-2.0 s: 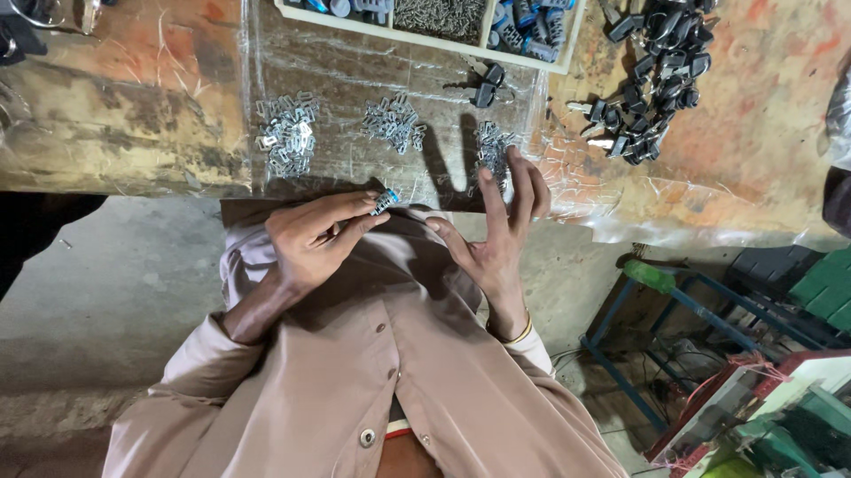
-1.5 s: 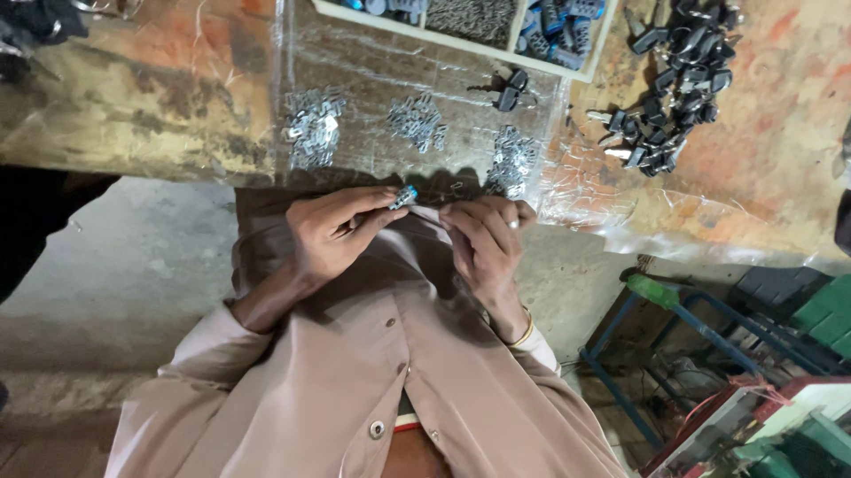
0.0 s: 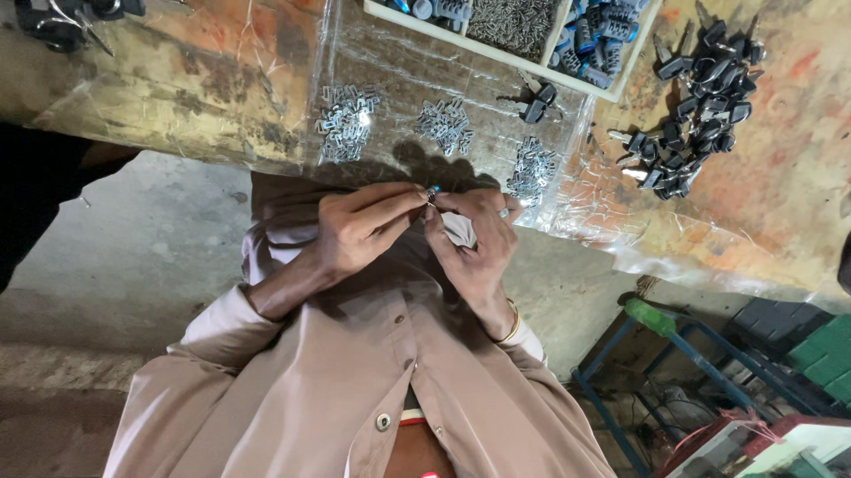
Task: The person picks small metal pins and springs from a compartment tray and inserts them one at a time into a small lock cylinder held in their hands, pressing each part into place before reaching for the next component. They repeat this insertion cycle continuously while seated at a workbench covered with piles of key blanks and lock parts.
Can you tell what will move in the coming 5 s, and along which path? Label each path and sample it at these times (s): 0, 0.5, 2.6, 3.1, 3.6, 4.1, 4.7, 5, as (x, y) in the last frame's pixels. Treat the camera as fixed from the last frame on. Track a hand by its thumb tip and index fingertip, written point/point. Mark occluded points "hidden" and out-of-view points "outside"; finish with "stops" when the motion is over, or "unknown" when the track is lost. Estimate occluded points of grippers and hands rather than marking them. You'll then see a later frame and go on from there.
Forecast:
small grey lock cylinder with blue end: hidden hidden hidden hidden hidden outside (498, 9) (493, 5)
pair of black-headed keys: (537, 101) (537, 101) outside hidden hidden hidden hidden hidden
pair of black-headed keys: hidden hidden hidden hidden (559, 141) (533, 116) stops
left hand: (412, 210)/(421, 194) (413, 213)/(422, 201) (419, 198)/(409, 178) (426, 187)/(431, 167) (542, 37)/(547, 22) (588, 7)/outside (485, 24)/outside (481, 24)/outside
right hand: (431, 215)/(445, 202) (436, 217)/(453, 195) outside (654, 123)/(658, 121) (541, 147)/(568, 132) (547, 89)/(556, 75) (524, 19)/(530, 1) outside

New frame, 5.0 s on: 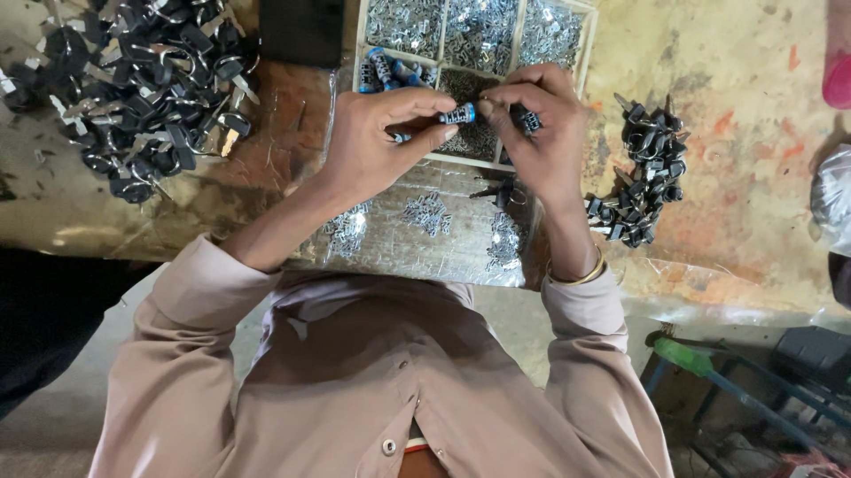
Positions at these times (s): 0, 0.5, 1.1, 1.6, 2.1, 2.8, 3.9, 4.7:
left hand: (450, 129)/(450, 100) (451, 136)/(448, 110) (452, 139)/(449, 117) (451, 139)/(442, 121) (454, 140)/(450, 116) (453, 140)/(449, 116) (453, 135)/(453, 113) (452, 137)/(447, 123)
right hand: (482, 106)/(489, 94) (474, 124)/(467, 111) (497, 111)/(509, 78) (469, 129)/(495, 86) (486, 119)/(491, 107) (469, 133)/(471, 121) (473, 127)/(471, 116) (470, 135)/(464, 120)

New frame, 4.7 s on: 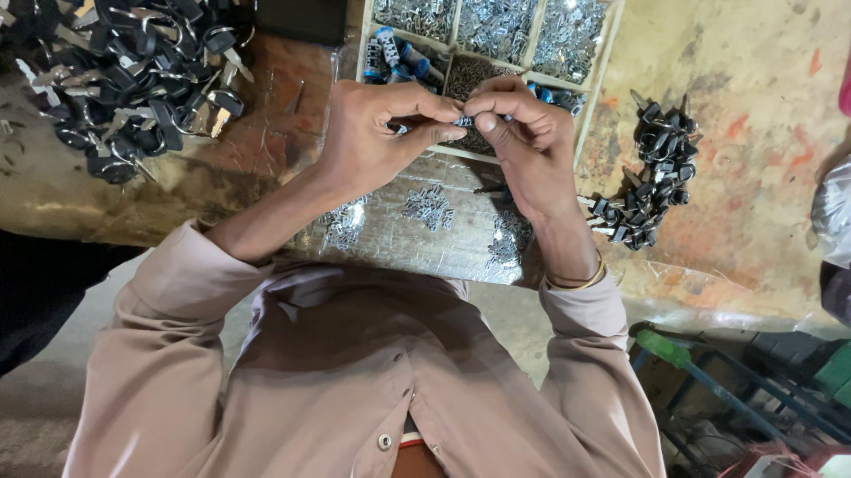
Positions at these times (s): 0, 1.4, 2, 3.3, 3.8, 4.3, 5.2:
small grey lock cylinder with blue end: (464, 119) (461, 115) (467, 111) (342, 200) (369, 257) (385, 255) (403, 253)
left hand: (457, 126)/(452, 111) (455, 124)/(451, 107) (456, 123)/(449, 106) (330, 210)/(314, 196) (362, 269)/(357, 251) (379, 266)/(371, 250) (391, 265)/(390, 248)
right hand: (475, 124)/(470, 108) (476, 123)/(472, 105) (487, 106)/(492, 100) (372, 229)/(384, 192) (407, 267)/(413, 244) (430, 279)/(419, 265) (410, 263)/(414, 251)

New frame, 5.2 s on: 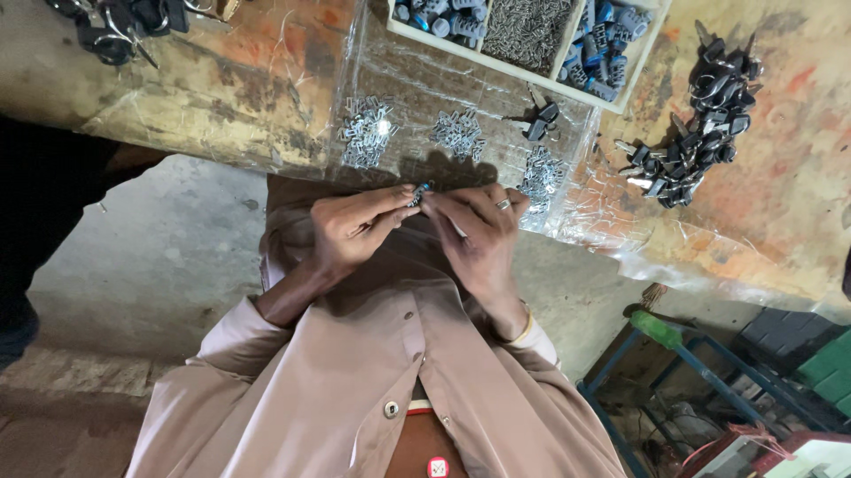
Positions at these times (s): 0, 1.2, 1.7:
right hand: (424, 207)/(429, 193) (430, 205)/(460, 184) (448, 199)/(463, 176)

